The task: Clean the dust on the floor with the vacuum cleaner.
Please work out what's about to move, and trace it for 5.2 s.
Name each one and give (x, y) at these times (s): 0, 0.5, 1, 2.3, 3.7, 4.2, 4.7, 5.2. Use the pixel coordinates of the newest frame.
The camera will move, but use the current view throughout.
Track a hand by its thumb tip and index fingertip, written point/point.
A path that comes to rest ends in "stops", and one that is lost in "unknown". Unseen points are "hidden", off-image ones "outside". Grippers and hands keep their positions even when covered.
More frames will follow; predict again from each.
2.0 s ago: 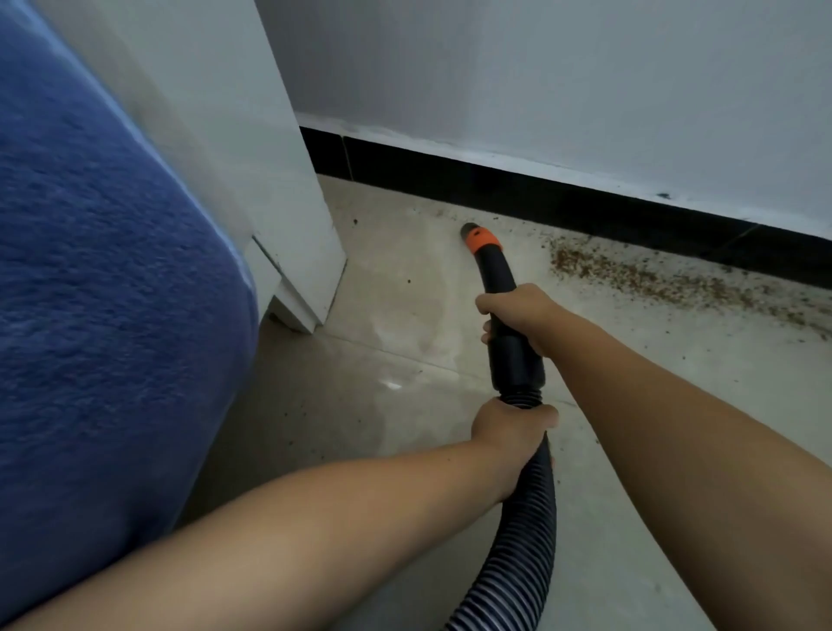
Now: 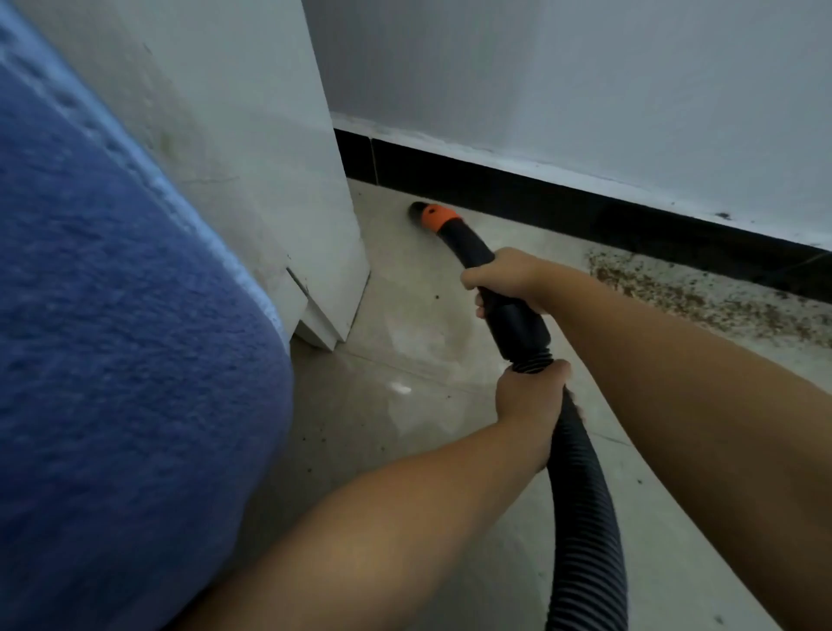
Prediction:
black vacuum hose with orange-tipped nozzle: (519, 333) (589, 454) (772, 573) (721, 526) (697, 479) (736, 472) (630, 433) (728, 464)
right hand: (461, 288)/(470, 284) (520, 393)/(526, 386) (713, 473)/(723, 468) (693, 443)/(701, 440) (667, 403)/(673, 397) (712, 398)/(719, 394) (601, 366)/(609, 360) (705, 389)/(713, 389)

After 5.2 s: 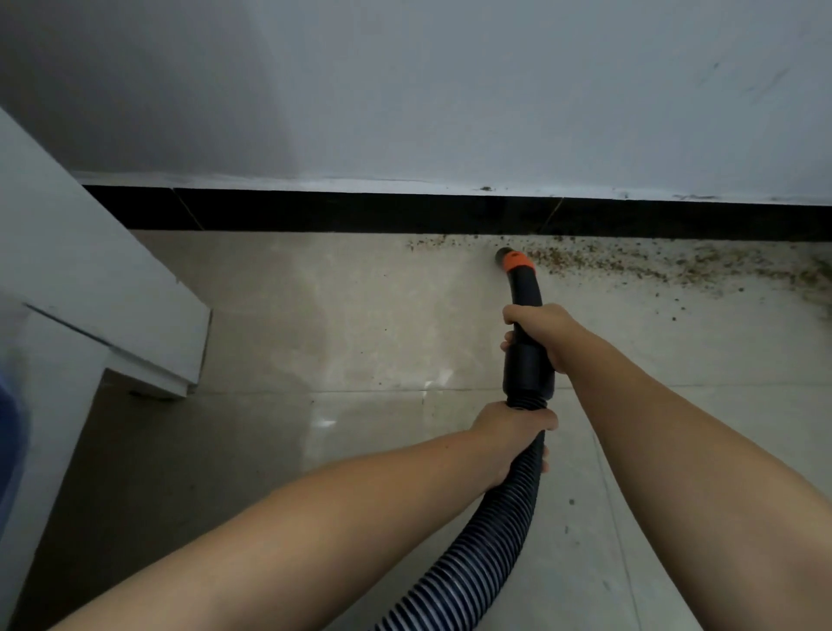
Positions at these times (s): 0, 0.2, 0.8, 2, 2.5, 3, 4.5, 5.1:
black vacuum hose with orange-tipped nozzle: (528, 373) (533, 362) (450, 366) (495, 350) (449, 350) (498, 393) (795, 421) (705, 407)
left hand: (558, 428)/(543, 430) (562, 413)/(548, 416) (484, 416)/(474, 420) (521, 397)/(510, 399) (479, 397)/(469, 401) (550, 430)/(543, 443) outside (759, 471)/(745, 474)
right hand: (501, 322)/(512, 321) (509, 314)/(518, 312) (420, 317)/(430, 313) (472, 302)/(483, 301) (419, 305)/(430, 301) (440, 348)/(453, 343) (741, 365)/(743, 366) (654, 355)/(660, 351)

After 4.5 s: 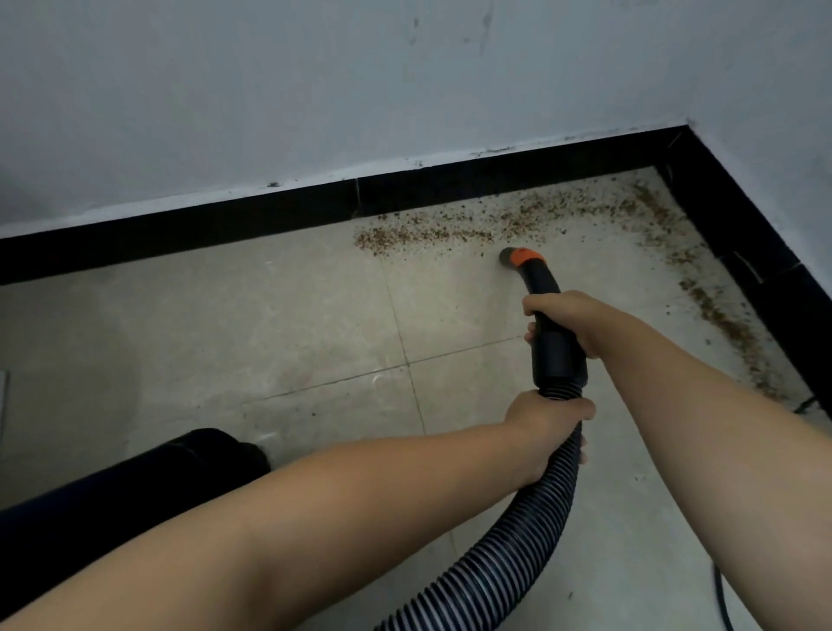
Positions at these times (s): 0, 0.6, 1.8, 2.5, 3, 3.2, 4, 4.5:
black vacuum hose with orange-tipped nozzle: (559, 360) (474, 367) (461, 355) (518, 332) (461, 335) (441, 339) (517, 317) (458, 328)
left hand: (594, 416)/(579, 419) (512, 419)/(501, 425) (501, 400)/(495, 403) (547, 377)/(539, 379) (497, 375)/(490, 380) (479, 378)/(471, 382) (546, 360)/(536, 362) (491, 366)/(486, 369)
right hand: (521, 315)/(530, 315) (435, 324)/(444, 319) (415, 317)/(423, 313) (484, 289)/(494, 289) (422, 296)/(430, 293) (399, 302)/(406, 299) (485, 275)/(493, 275) (421, 288)/(428, 285)

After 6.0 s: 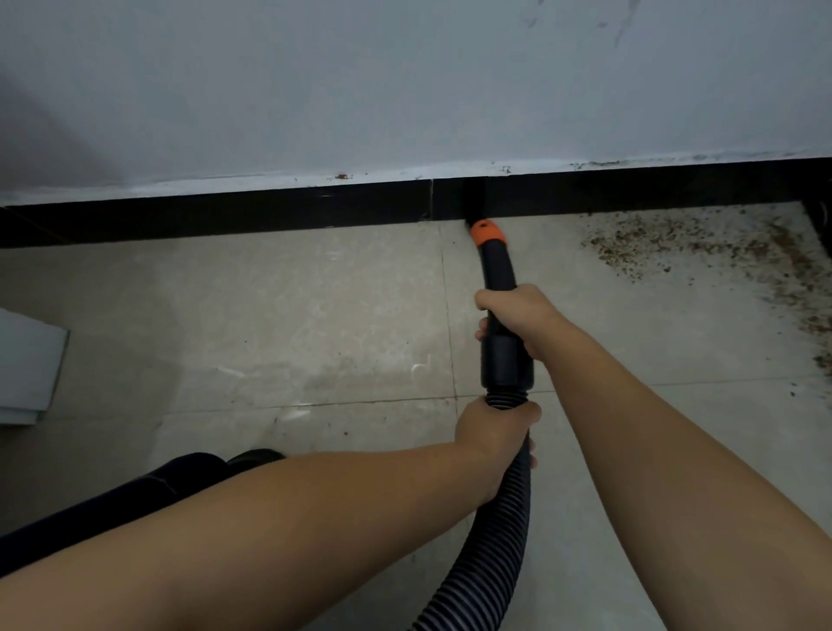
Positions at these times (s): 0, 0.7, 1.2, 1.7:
black vacuum hose with orange-tipped nozzle: (506, 364) (500, 376) (628, 444) (662, 411)
left hand: (536, 417)/(530, 421) (541, 438)/(526, 445) (660, 530)/(632, 533) (693, 486)/(664, 482)
right hand: (475, 307)/(484, 306) (468, 317)/(479, 311) (603, 372)/(613, 367) (648, 342)/(657, 342)

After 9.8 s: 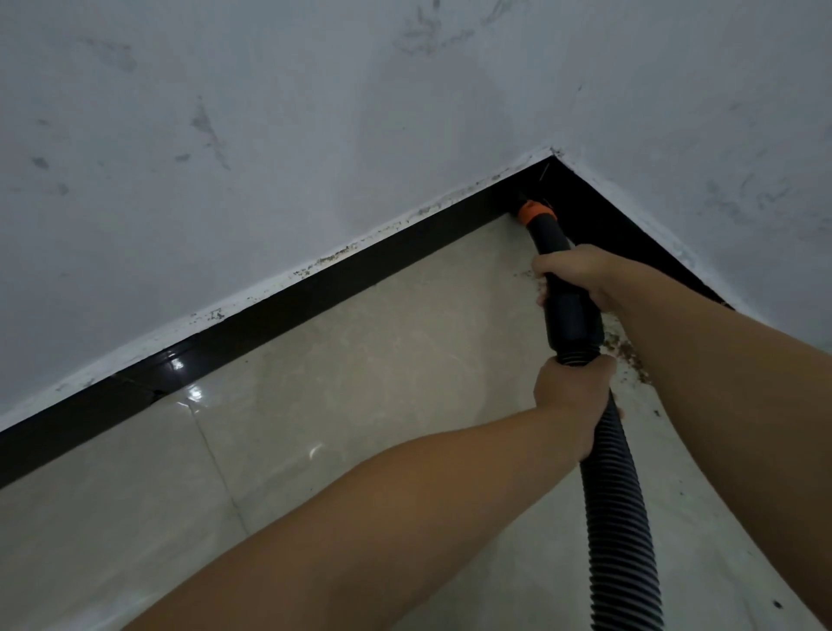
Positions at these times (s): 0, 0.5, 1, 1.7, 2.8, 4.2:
black vacuum hose with orange-tipped nozzle: (575, 325) (505, 427) (531, 464) (546, 537) (549, 563) (514, 501)
right hand: (532, 280)/(538, 274) (453, 370)/(460, 368) (493, 386)/(507, 377) (532, 444)/(541, 435) (583, 488)/(595, 495) (536, 426)/(548, 428)

